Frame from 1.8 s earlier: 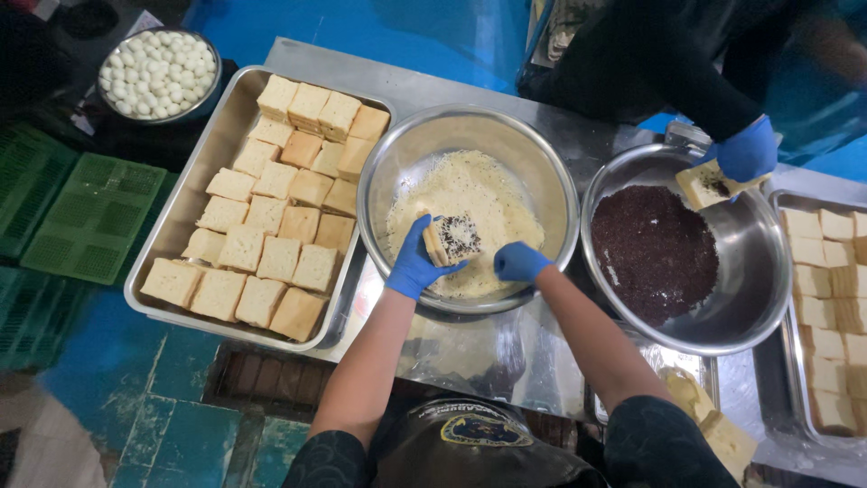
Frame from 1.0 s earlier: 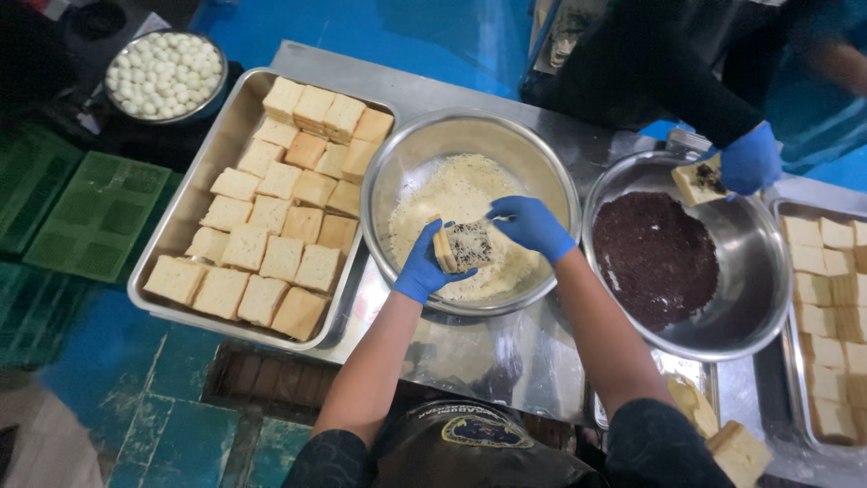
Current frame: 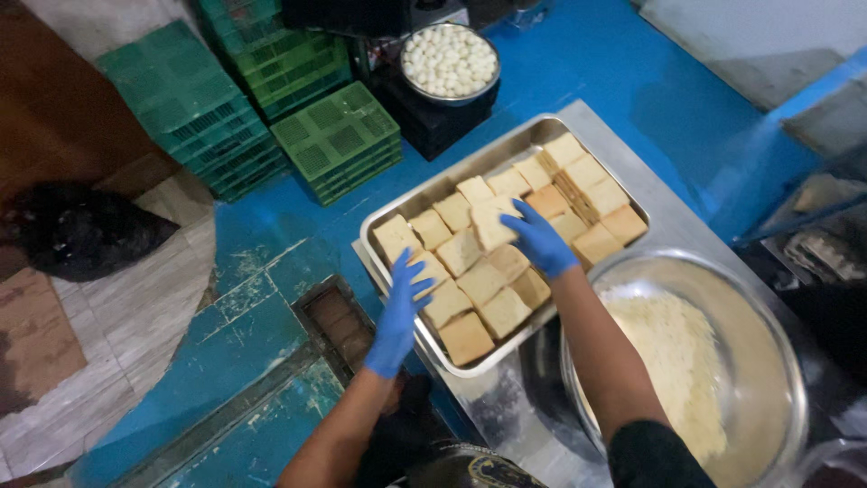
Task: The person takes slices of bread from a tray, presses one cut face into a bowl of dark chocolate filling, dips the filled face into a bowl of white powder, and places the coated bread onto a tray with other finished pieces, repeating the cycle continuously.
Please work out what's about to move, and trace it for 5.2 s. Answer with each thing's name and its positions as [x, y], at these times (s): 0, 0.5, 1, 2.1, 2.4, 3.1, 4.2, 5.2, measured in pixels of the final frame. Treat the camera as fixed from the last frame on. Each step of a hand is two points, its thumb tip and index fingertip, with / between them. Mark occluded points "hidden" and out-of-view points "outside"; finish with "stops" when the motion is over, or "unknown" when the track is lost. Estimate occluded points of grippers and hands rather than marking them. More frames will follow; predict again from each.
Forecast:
folded bread sandwich: [496, 221] [431, 229] [403, 207] stops
left hand: [406, 271]/[408, 251] [341, 286]/[340, 266] [517, 304]/[541, 305] outside outside outside outside outside
right hand: [504, 217]/[506, 200] [422, 220]/[435, 204] [598, 398]/[598, 385] outside outside outside outside outside

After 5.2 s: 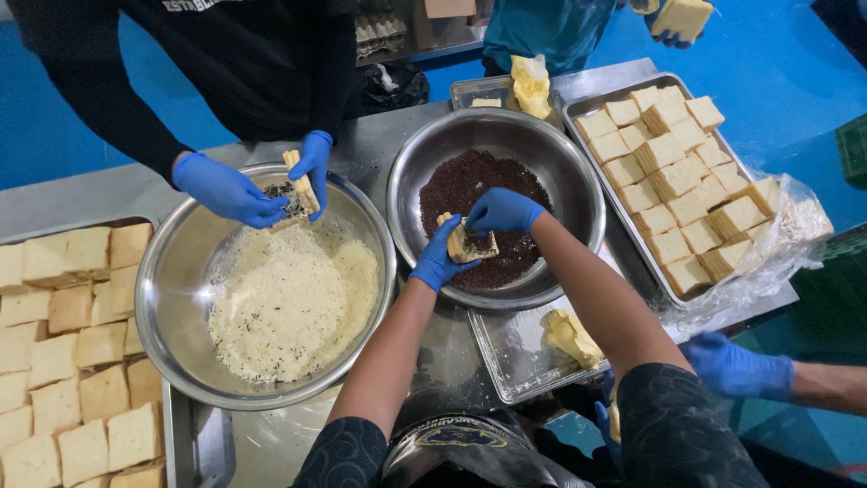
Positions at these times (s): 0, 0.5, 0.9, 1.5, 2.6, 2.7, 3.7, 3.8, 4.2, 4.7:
folded bread sandwich: [470, 240] [463, 245] [318, 297] [239, 349] [273, 332] [277, 328] [281, 316] [280, 315] [279, 316] [274, 317]
left hand: [458, 211]/[468, 215] [444, 222]/[461, 220] [279, 292]/[293, 275] [187, 356]/[204, 332] [227, 330]/[251, 315] [233, 323]/[254, 310] [236, 303]/[265, 293] [236, 302]/[262, 293] [233, 304]/[260, 293] [229, 303]/[262, 289]
right hand: [473, 234]/[468, 228] [500, 212]/[493, 205] [392, 270]/[390, 257] [329, 288]/[324, 282] [321, 295]/[317, 282] [318, 290]/[317, 277] [278, 298]/[275, 289] stops

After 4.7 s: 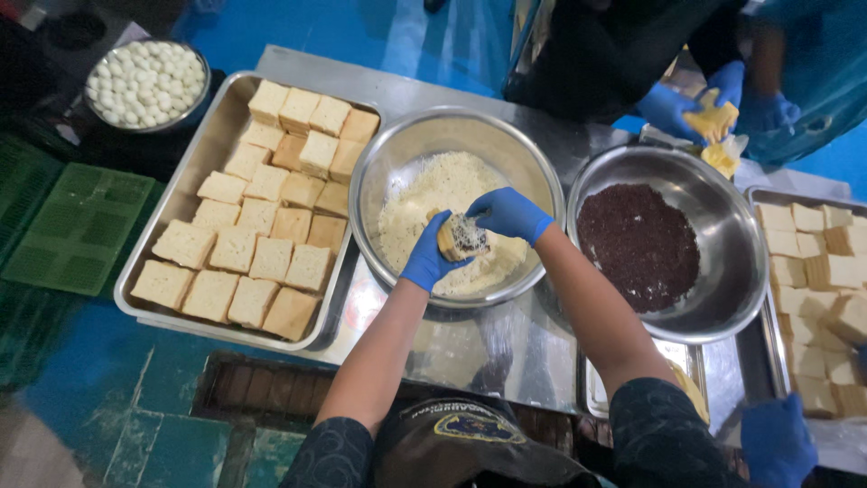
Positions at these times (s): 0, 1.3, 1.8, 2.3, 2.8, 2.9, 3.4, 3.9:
folded bread sandwich: [461, 237] [421, 225] [305, 205] [322, 229] [310, 230] stops
folded bread sandwich: hidden [606, 339] [606, 339] [606, 339] [606, 339] [609, 345] [593, 349] [587, 316]
left hand: [447, 207]/[464, 211] [402, 201]/[386, 203] [288, 184]/[289, 171] [336, 219]/[324, 197] [382, 228]/[384, 212] [442, 255]/[449, 236] [599, 353]/[585, 338] [579, 302]/[583, 292]
right hand: [476, 222]/[471, 216] [422, 239]/[429, 219] [320, 202]/[327, 191] [472, 247]/[476, 232] [616, 352]/[637, 363] [617, 340]/[647, 351] [592, 358]/[608, 363] [619, 340]/[625, 330]

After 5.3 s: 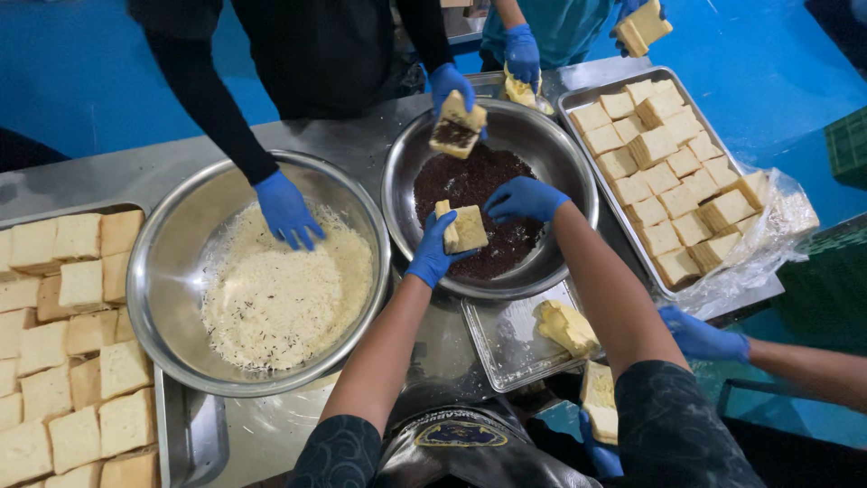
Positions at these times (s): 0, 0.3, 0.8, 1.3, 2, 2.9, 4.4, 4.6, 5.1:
folded bread sandwich: [462, 228] [462, 230] [462, 231] [461, 232] [458, 231] [210, 346] [264, 298] [264, 296] [257, 302]
left hand: [451, 212]/[448, 204] [449, 212]/[449, 205] [450, 212]/[456, 206] [450, 210]/[457, 207] [441, 210]/[457, 210] [185, 350]/[199, 321] [249, 282]/[262, 271] stops
right hand: [492, 212]/[486, 211] [484, 217]/[479, 215] [480, 220]/[474, 218] [469, 216]/[464, 213] [487, 211]/[482, 207] [317, 285]/[311, 267] [287, 276]/[278, 268] [277, 268]/[271, 261] [275, 278]/[265, 274]

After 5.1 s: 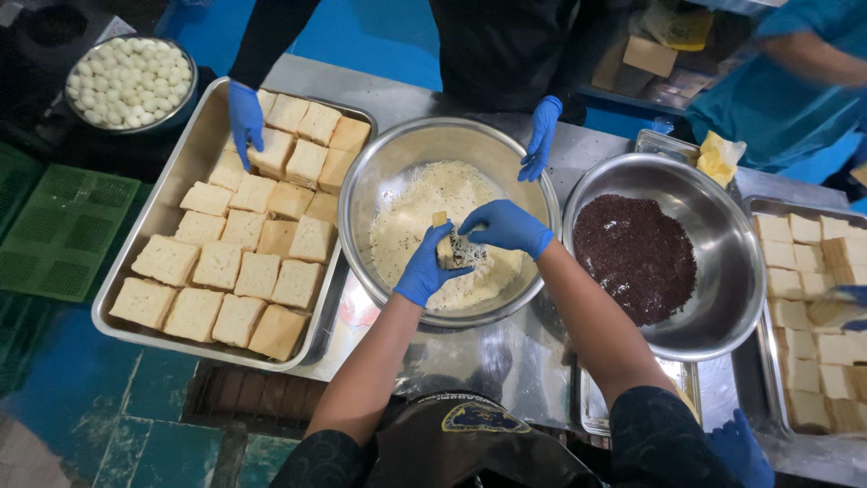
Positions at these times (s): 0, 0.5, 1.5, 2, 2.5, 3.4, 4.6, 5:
folded bread sandwich: [459, 248] [438, 246] [245, 214] [270, 229] [279, 228] stops
folded bread sandwich: hidden hidden hidden hidden [599, 343] [574, 353] [571, 273] [619, 266]
left hand: [446, 227]/[448, 221] [456, 269]/[433, 225] [188, 195]/[186, 183] [182, 212]/[182, 194] [395, 220]/[415, 215] [557, 344]/[557, 336] [535, 262]/[548, 252] [599, 245]/[602, 244]
right hand: [472, 235]/[463, 229] [490, 219]/[493, 199] [252, 201]/[256, 186] [269, 235]/[271, 215] [509, 331]/[507, 324] [560, 372]/[575, 357] [583, 307]/[578, 293] [623, 310]/[612, 306]

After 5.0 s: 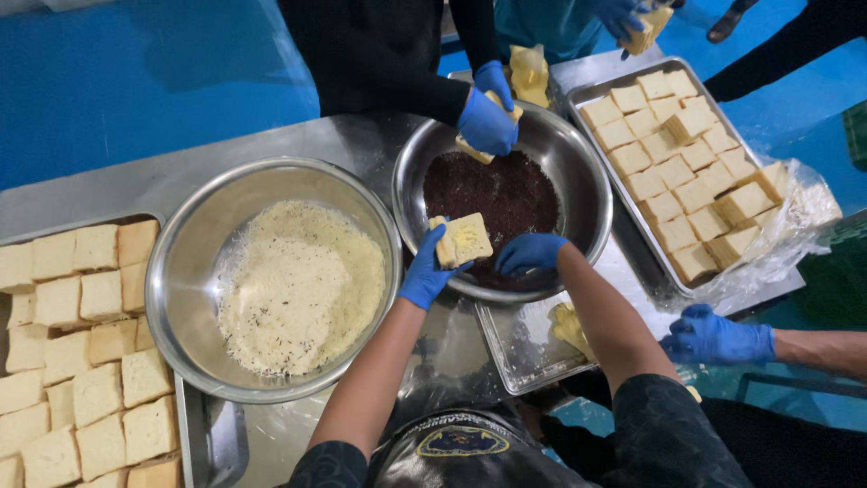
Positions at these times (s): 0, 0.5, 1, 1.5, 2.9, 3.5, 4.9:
folded bread sandwich: [462, 240] [476, 232] [479, 234] [480, 235] [279, 289] [263, 314] [291, 298]
left hand: [439, 225]/[448, 218] [459, 207]/[477, 210] [463, 206]/[477, 213] [463, 206]/[478, 212] [250, 284]/[269, 265] [238, 304]/[261, 286] [265, 280]/[289, 267]
right hand: [501, 269]/[493, 268] [503, 218]/[496, 217] [499, 220]/[495, 217] [494, 219]/[490, 217] [349, 304]/[342, 281] [341, 284]/[338, 275] [299, 264]/[294, 260]

